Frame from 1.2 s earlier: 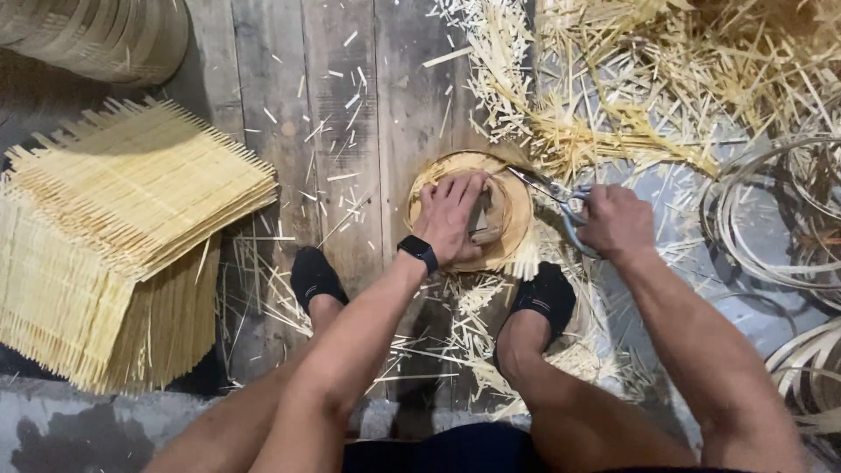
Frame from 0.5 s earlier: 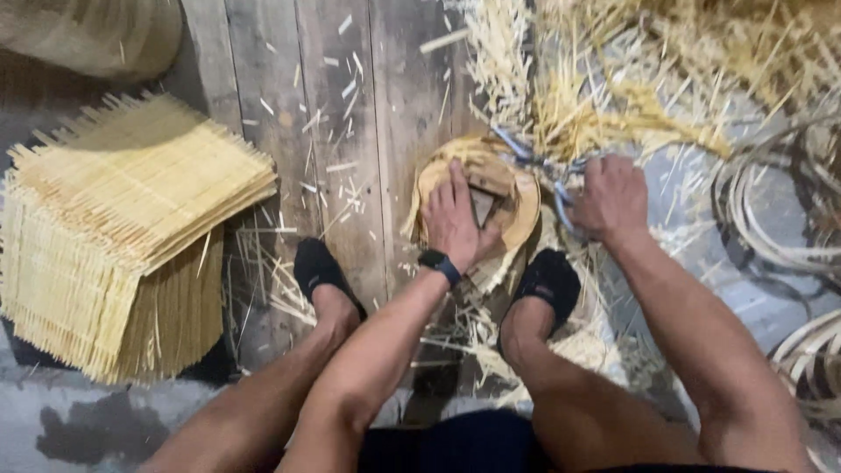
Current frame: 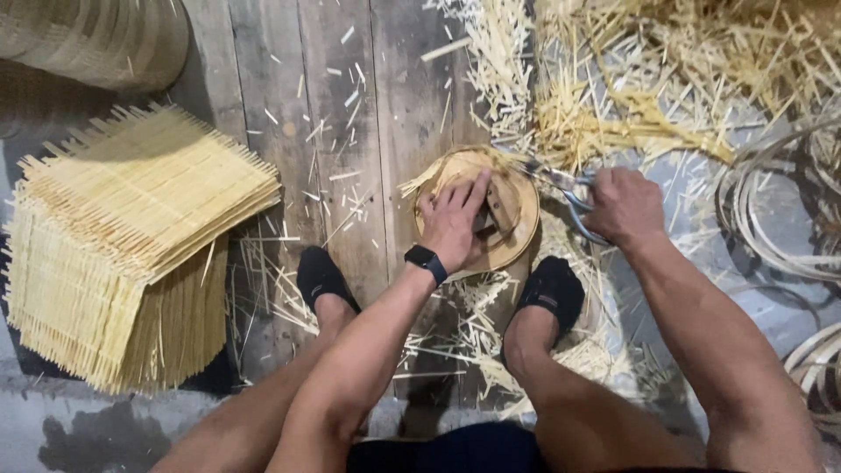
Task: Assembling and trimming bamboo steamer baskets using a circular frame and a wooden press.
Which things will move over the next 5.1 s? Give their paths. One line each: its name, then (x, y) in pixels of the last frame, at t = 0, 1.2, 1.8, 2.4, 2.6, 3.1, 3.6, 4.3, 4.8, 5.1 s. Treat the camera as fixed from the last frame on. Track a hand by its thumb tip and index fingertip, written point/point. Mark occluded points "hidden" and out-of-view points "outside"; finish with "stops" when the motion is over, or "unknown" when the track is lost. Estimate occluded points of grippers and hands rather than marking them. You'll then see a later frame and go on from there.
large metal scissors: (562, 183) (568, 192) (565, 186) (547, 172) (561, 181) (642, 153) (656, 162) stops
round wooden press with block handle: (481, 209) (479, 210) (471, 210) (476, 203) (476, 205) (480, 212) (483, 226) (486, 223) (489, 211) (484, 210)
left hand: (474, 239)/(484, 165) (475, 251)/(485, 167) (493, 235)/(452, 166) (512, 236)/(484, 176) (503, 245)/(496, 183) (499, 213)/(499, 170) (498, 161)/(491, 159) (436, 204)/(427, 202) (453, 242)/(460, 237) (444, 242)/(445, 233)
right hand: (585, 200)/(605, 191) (581, 202)/(606, 191) (570, 206)/(608, 196) (574, 191)/(594, 186) (579, 198)/(607, 181) (612, 188)/(657, 188) (537, 209)/(540, 210) (542, 235)/(538, 238) (536, 236)/(530, 241) (542, 226)/(552, 226)

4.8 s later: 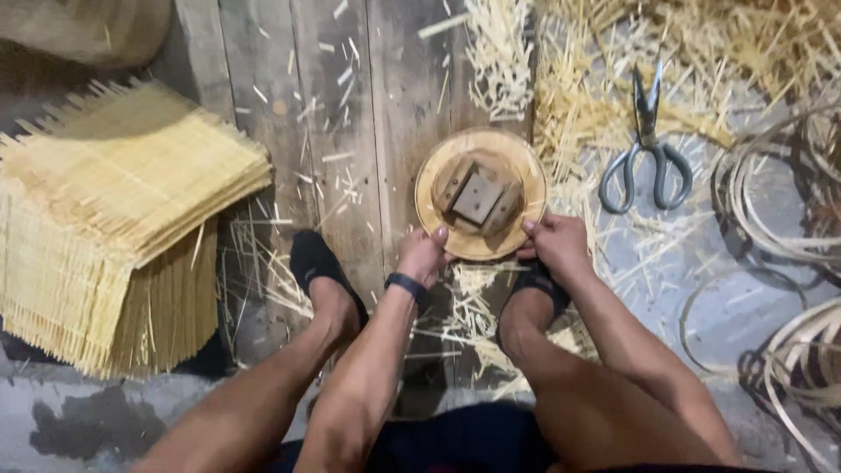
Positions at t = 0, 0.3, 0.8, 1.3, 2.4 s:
round wooden press with block handle: (480, 194) (476, 193) (518, 196) (536, 203) (482, 188)
round woven bamboo steamer basket: (480, 194) (473, 193) (504, 179) (470, 183) hidden
left hand: (444, 225)/(450, 221) (434, 225)/(435, 216) (460, 184)/(466, 161) (403, 162)/(414, 166) (426, 186)/(417, 176)
right hand: (526, 220)/(521, 225) (533, 209)/(543, 209) (526, 199)/(519, 189) (577, 202)/(538, 190) (565, 184)/(524, 175)

